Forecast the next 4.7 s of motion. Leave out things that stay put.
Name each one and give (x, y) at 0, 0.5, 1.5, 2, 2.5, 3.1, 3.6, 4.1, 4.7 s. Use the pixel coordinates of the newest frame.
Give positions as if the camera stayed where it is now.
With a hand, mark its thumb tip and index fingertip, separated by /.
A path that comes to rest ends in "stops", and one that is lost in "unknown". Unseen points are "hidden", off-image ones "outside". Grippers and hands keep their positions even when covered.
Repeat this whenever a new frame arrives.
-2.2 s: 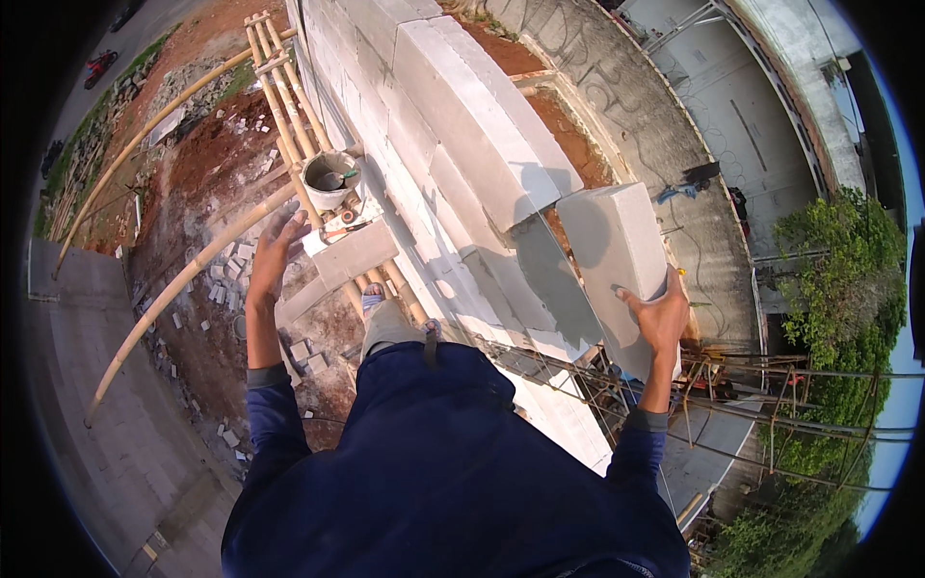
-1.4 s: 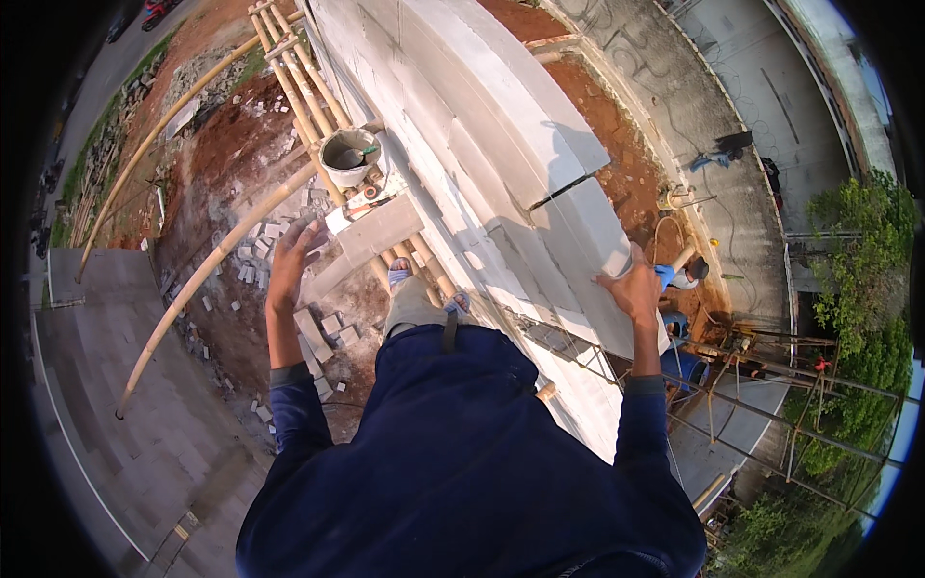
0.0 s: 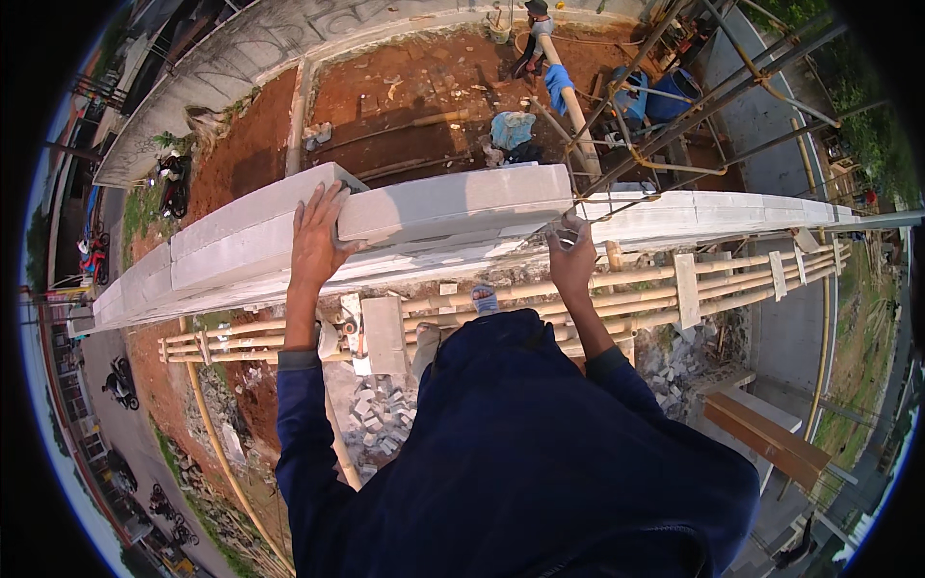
small dark marking nail: hidden (573, 225) (576, 230) (574, 233) (584, 235) (585, 238) (561, 267) hidden hidden
left hand: (358, 247)/(347, 191) (354, 247)/(347, 194) (347, 253)/(344, 200) (343, 256)/(341, 199) (350, 259)/(345, 198) (341, 257)/(342, 199) stops
right hand: (549, 233)/(567, 218) (557, 220)/(561, 215) (560, 224)/(562, 218) (559, 228)/(562, 218) (568, 228)/(573, 218) (566, 230)/(571, 216) (552, 255)/(551, 269) (331, 170)/(337, 185) (333, 181)/(336, 185)

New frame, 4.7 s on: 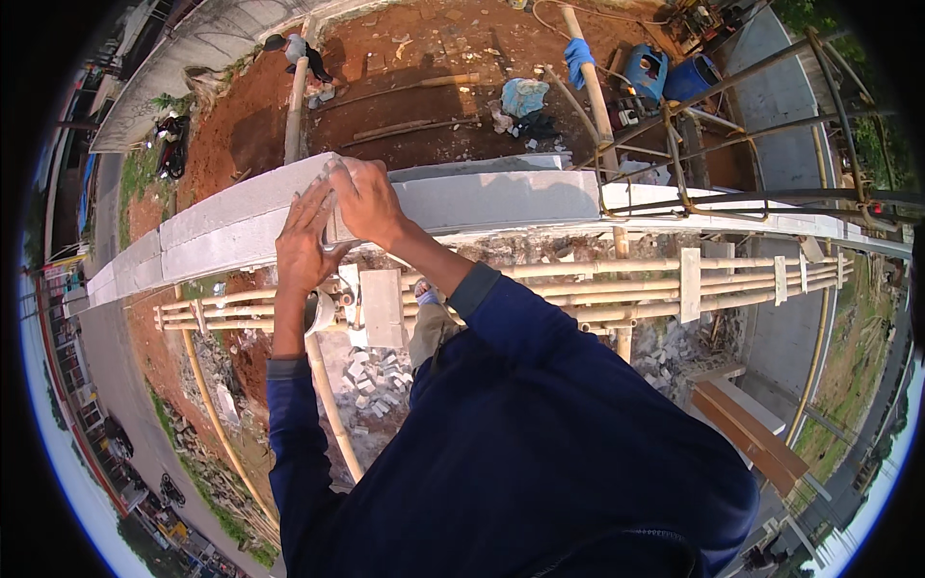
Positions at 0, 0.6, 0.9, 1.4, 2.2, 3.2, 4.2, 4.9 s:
light grey concrete block: (382, 308) (382, 308) (382, 308) (382, 308) (382, 308) (377, 307) (322, 386) (238, 412)
small dark marking nail: hidden (538, 247) (586, 239) (603, 226) hidden hidden hidden hidden
left hand: (345, 245)/(337, 193) (339, 247)/(334, 193) (345, 243)/(341, 189) (360, 237)/(350, 185) (334, 294)/(298, 289) (395, 353)/(401, 354) (362, 439)/(363, 411) (286, 436)/(271, 413)
right hand: (332, 175)/(335, 178) (515, 235)/(516, 236) (571, 241)/(597, 222) (592, 235)/(599, 218) (566, 295)/(569, 292) (395, 272)/(400, 255) (337, 350)/(338, 314) (330, 393)/(307, 334)

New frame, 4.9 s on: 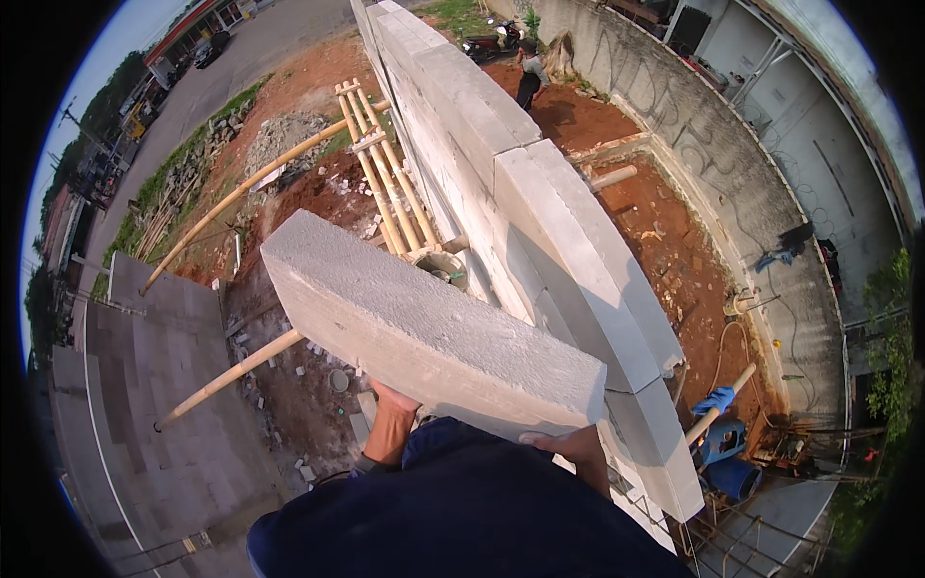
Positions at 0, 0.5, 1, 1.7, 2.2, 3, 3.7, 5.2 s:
light grey concrete block: (431, 332) (464, 358) (461, 343) (614, 380) (756, 394) (728, 409) (694, 419) (682, 429)
left hand: (364, 352)/(391, 332) (414, 350)/(443, 338) (406, 318)/(444, 301) (349, 342)/(352, 339) (356, 371)/(363, 371) (384, 345)/(379, 345) (621, 416)/(667, 362) (610, 396)/(653, 366)
right hand: (525, 444)/(541, 384) (578, 438)/(563, 365) (492, 409)/(539, 323) (632, 463)/(687, 370) (753, 440)/(798, 390) (731, 446)/(764, 403) (690, 448)/(719, 411) (693, 356)/(697, 357)

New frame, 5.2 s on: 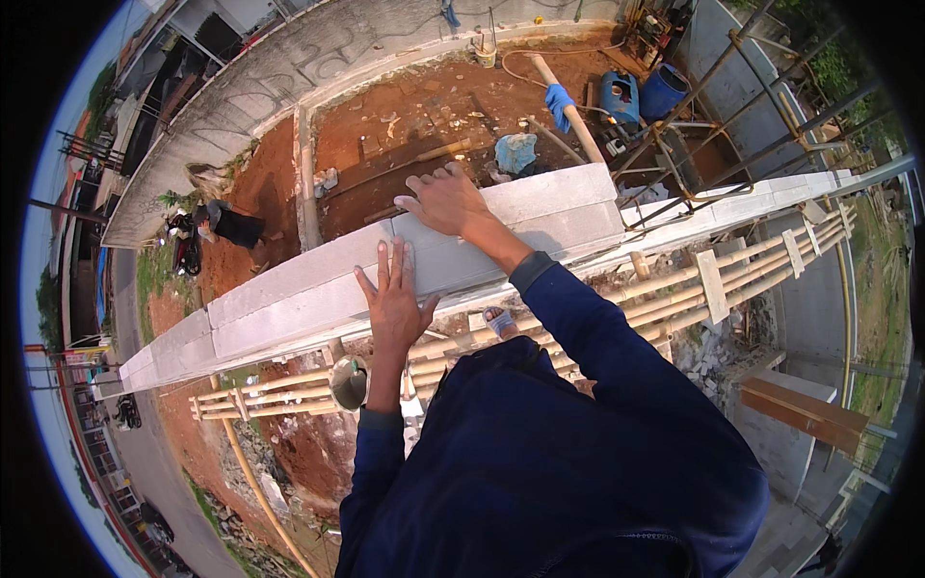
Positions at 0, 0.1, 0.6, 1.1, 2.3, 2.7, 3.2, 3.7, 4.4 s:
claw hammer with orange handle: (402, 378) (402, 378) (402, 378) (402, 378) (399, 405) (337, 394) (516, 293) (635, 215) (592, 236)
left hand: (436, 294)/(407, 243) (439, 291)/(409, 242) (425, 314)/(376, 289) (457, 409)/(464, 417) (448, 409)/(447, 419) (443, 409)/(438, 402) (429, 289)/(435, 269) (498, 179)/(479, 182) (505, 185)/(481, 186)
right hand: (405, 192)/(418, 178) (407, 189)/(419, 176) (446, 342)/(456, 341) (451, 352)/(455, 345) (430, 389)/(428, 381) (372, 401)/(378, 391) (529, 324)/(521, 337) (623, 249)/(607, 258) (600, 270)/(597, 286)

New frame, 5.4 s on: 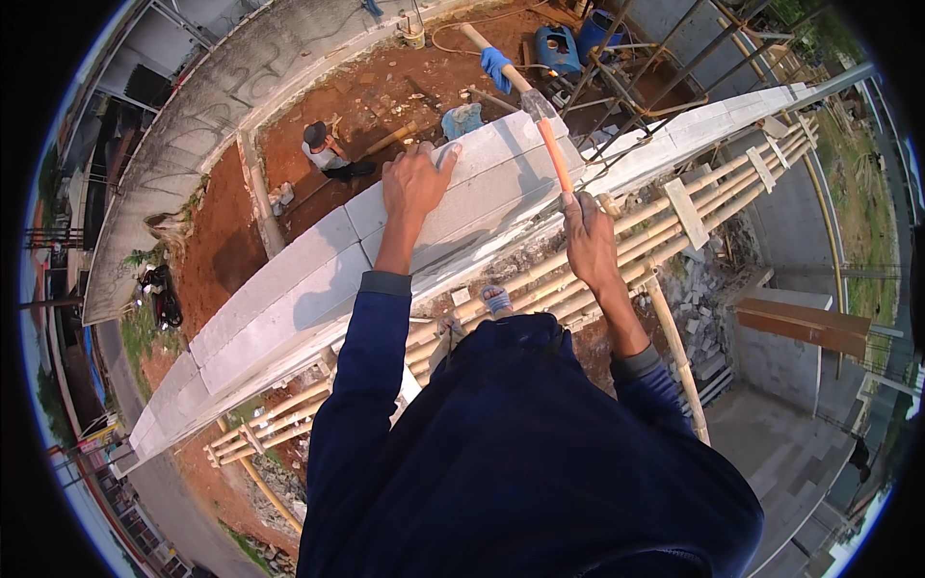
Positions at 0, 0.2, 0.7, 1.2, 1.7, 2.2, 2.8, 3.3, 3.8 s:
claw hammer with orange handle: (555, 156) (534, 161) (485, 207) (437, 260) (442, 272) (565, 247) (552, 250) (547, 242) (529, 257)
left hand: (456, 152)/(429, 151) (454, 152)/(427, 148) (384, 241)/(354, 193) (387, 242)/(359, 195) (374, 241)/(353, 196) (366, 240)/(351, 196) (356, 244)/(343, 203) (360, 247)/(346, 201) (370, 250)/(353, 202)
right hand: (566, 192)/(569, 211) (550, 197)/(551, 217) (503, 250)/(498, 275) (464, 295)/(470, 310) (467, 305)/(476, 318) (567, 251)/(552, 262) (543, 255)/(535, 267) (548, 251)/(538, 267) (529, 264)/(522, 278)

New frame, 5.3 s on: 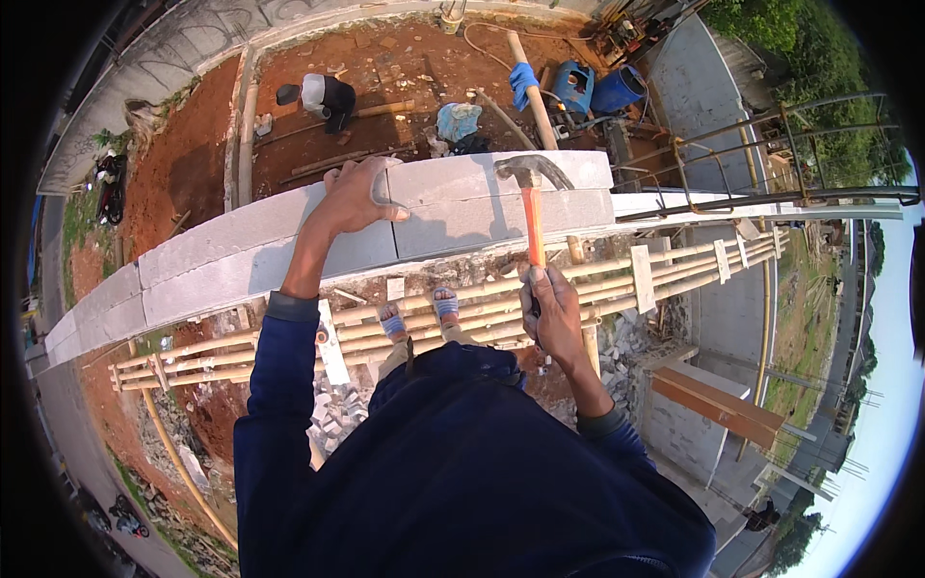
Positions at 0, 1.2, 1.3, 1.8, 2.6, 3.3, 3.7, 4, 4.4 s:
claw hammer with orange handle: (533, 224) (662, 229) (641, 222) (662, 220) (627, 278) (582, 305) (545, 295) (520, 288) (491, 281)
left hand: (402, 220)/(391, 165) (382, 217)/(382, 169) (384, 214)/(384, 166) (383, 212)/(381, 165) (385, 212)/(381, 164) (405, 209)/(394, 151) (252, 320)/(233, 318) (381, 404)/(374, 402) (423, 415)/(425, 414)
right hand: (539, 270)/(527, 285) (656, 259)/(654, 234) (653, 256)/(647, 228) (666, 248)/(660, 220) (622, 299)/(629, 276) (568, 321)/(561, 321) (535, 344)/(538, 351) (535, 322)/(541, 326) (510, 297)/(518, 297)

